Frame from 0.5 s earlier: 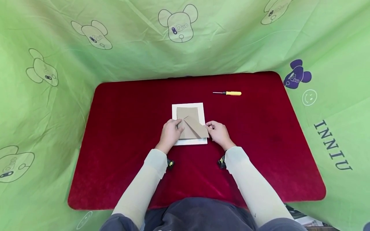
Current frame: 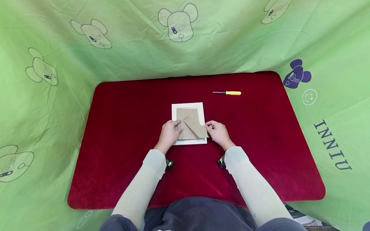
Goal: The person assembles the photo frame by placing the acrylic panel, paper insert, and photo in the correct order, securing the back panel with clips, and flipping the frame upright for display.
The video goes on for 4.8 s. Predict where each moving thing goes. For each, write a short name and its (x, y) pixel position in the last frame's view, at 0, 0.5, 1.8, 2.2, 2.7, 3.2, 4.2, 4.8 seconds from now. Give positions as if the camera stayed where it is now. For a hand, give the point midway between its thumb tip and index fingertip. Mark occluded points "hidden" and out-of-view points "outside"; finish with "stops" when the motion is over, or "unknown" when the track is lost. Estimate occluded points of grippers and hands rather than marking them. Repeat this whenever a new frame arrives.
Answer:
left hand: (186, 124) (185, 124) (184, 127) (181, 124) (172, 123) (176, 132) stops

